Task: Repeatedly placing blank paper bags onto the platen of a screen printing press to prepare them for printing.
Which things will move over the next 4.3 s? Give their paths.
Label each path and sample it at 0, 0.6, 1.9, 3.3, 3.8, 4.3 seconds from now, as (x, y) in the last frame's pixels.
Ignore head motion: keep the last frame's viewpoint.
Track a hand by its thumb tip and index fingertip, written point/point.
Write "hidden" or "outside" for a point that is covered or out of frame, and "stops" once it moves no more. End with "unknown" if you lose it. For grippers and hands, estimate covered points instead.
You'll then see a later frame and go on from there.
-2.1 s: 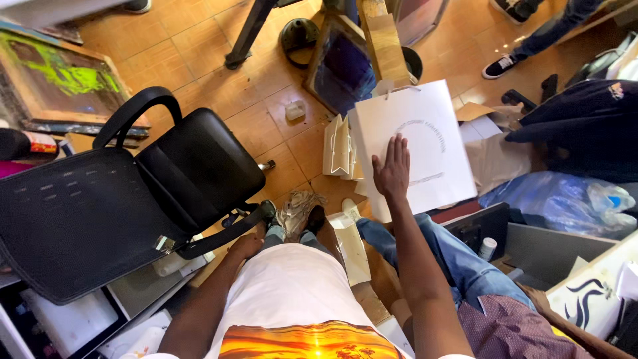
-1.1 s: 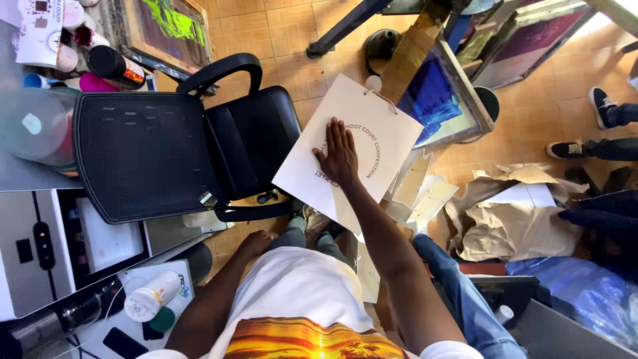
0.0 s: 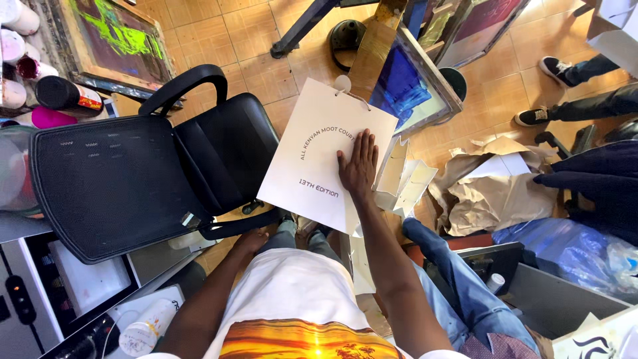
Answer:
white paper bag with printed text: (329, 155) (320, 154) (313, 154) (319, 156) (318, 158) (330, 157)
left hand: (269, 234)/(262, 232) (272, 230)/(270, 232) (301, 168)/(302, 164) (323, 196)/(311, 169) (299, 215)/(285, 188) (325, 188)/(313, 162)
right hand: (338, 152)/(360, 133) (335, 156)/(360, 140) (303, 183)/(318, 160) (311, 145)/(330, 123) (288, 160)/(304, 136) (324, 181)/(345, 163)

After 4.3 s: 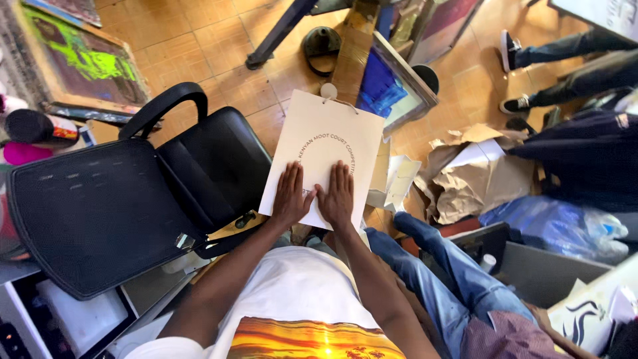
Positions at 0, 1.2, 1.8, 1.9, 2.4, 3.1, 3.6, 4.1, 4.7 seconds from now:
white paper bag with printed text: (323, 160) (356, 172) (300, 112) (300, 112) (300, 112) hidden hidden hidden hidden
blank white paper bag: (379, 177) (379, 177) (379, 177) (379, 177) (356, 138) (380, 239) (392, 280) (374, 279) (337, 207)
left hand: (317, 191)/(302, 168) (335, 194)/(324, 169) (322, 228)/(319, 205) (322, 227)/(318, 207) (302, 217)/(303, 216) (329, 256)/(333, 253) (347, 255)/(336, 255) (302, 207)/(292, 205) (300, 148)/(290, 145)
right hand: (314, 185)/(333, 165) (340, 177)/(357, 159) (334, 202)/(339, 194) (338, 199)/(341, 196) (352, 153)/(349, 155) (353, 264)/(350, 262) (377, 242)/(372, 234) (361, 214)/(364, 207) (363, 171)/(367, 161)

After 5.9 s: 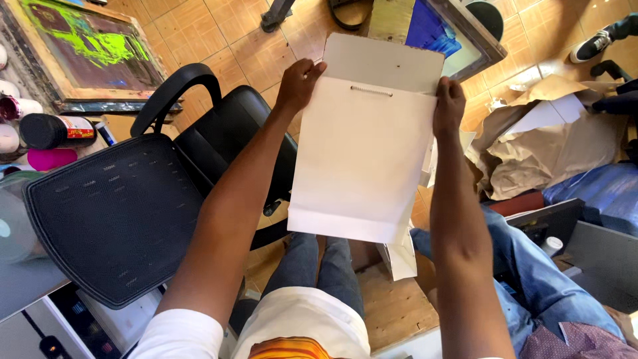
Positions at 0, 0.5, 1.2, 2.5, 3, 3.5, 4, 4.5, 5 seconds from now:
blank white paper bag: (361, 160) (356, 160) (360, 148) (361, 147) (362, 149) (363, 154) (366, 152) (343, 151) (278, 122)
white press platen with logo: (379, 70) (379, 70) (379, 70) (379, 70) (379, 70) (379, 70) (379, 70) (368, 57) (324, 37)
left hand: (324, 63)/(304, 77) (313, 30)/(306, 43) (298, 151)/(301, 147) (301, 147)/(305, 142) (300, 147)/(301, 137) (345, 183)/(340, 160) (359, 157)/(351, 121) (333, 203)/(328, 171) (251, 187)/(252, 167)
right hand: (444, 77)/(443, 95) (440, 59)/(441, 69) (409, 168)/(416, 156) (416, 162)/(419, 151) (417, 163)/(421, 152) (338, 197)/(338, 174) (348, 163)/(355, 129) (325, 228)/(320, 211) (265, 204)/(253, 187)

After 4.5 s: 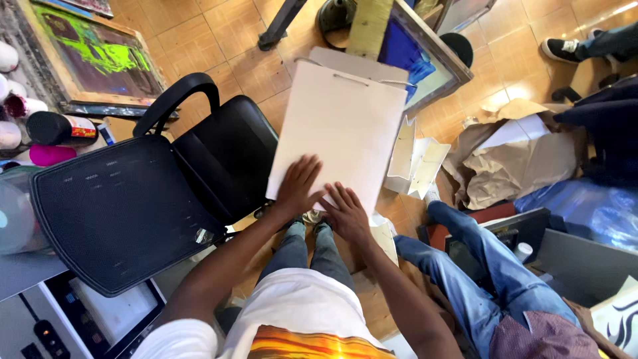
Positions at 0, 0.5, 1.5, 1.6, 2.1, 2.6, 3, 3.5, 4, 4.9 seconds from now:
blank white paper bag: (337, 140) (286, 113) (213, 64) (187, 56) hidden hidden hidden hidden hidden hidden
blank white paper bag with round tag: (385, 239) (385, 239) (385, 239) (385, 239) (383, 233) (386, 246) (384, 244) (380, 271) (349, 258) (355, 155)
white press platen with logo: (359, 65) (305, 50) (257, 2) (266, 10) hidden hidden hidden hidden hidden hidden
left hand: (327, 193)/(322, 163) (251, 179)/(253, 159) (169, 115)/(150, 91) (165, 116)/(151, 104) (309, 223)/(308, 203) (329, 229)/(333, 225) (351, 260)/(369, 243) (354, 252)/(343, 247) (314, 189)/(308, 187) (326, 81)/(317, 88)
right hand: (319, 214)/(315, 198) (264, 191)/(255, 175) (280, 201)/(271, 185) (319, 214)/(318, 195) (372, 259)/(374, 258) (373, 254)/(370, 254) (378, 257)/(370, 245) (394, 240)/(390, 237) (381, 198)/(379, 193) (408, 101)/(401, 100)

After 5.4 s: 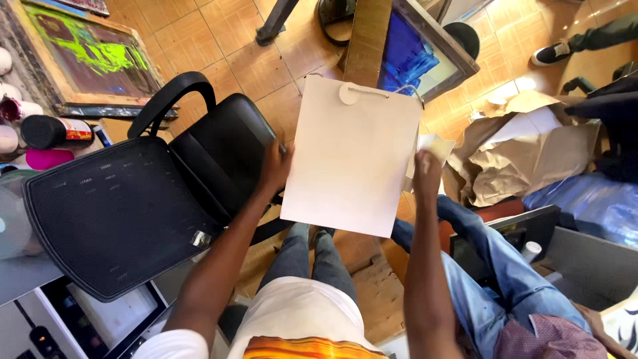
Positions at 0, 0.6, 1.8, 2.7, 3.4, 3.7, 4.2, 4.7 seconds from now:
blank white paper bag with round tag: (349, 157) (348, 152) (349, 151) (359, 159) (362, 152) (352, 154) stops
left hand: (292, 140)/(285, 131) (288, 196)/(285, 181) (291, 193)/(288, 181) (359, 165)/(350, 129) (350, 259)/(344, 227) (338, 273)/(337, 256) (311, 239)/(311, 238) (332, 250)/(335, 251)
right hand: (418, 148)/(423, 148) (390, 202)/(397, 193) (393, 197)/(396, 190) (350, 150)/(356, 122) (344, 251)/(344, 230) (423, 215)/(424, 213) (379, 201)/(379, 197) (369, 214)/(369, 202)

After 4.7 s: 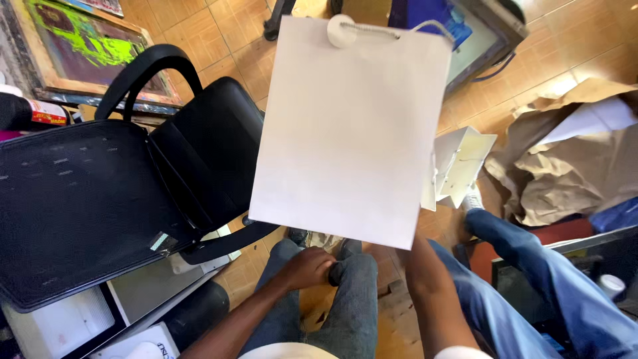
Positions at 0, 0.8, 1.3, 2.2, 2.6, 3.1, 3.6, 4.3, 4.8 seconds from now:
blank white paper bag: (429, 179) (383, 311) (387, 335) (377, 330) (342, 261) (326, 222) (346, 129) (357, 132) (362, 133)
left hand: (332, 261)/(336, 263) (377, 267)/(364, 251) (390, 212)/(362, 213) (378, 221)/(369, 214) (300, 180)/(297, 181) (288, 120)/(289, 126) (317, 6)/outside (277, 158)/(280, 154) (293, 165)/(280, 150)
right hand: (388, 222)/(388, 207) (449, 292)/(423, 267) (443, 229)/(439, 211) (461, 245)/(462, 236) (393, 186)/(399, 189) (382, 127)/(384, 133) (412, 27)/(423, 11) (429, 175)/(424, 178) (428, 179)/(421, 185)

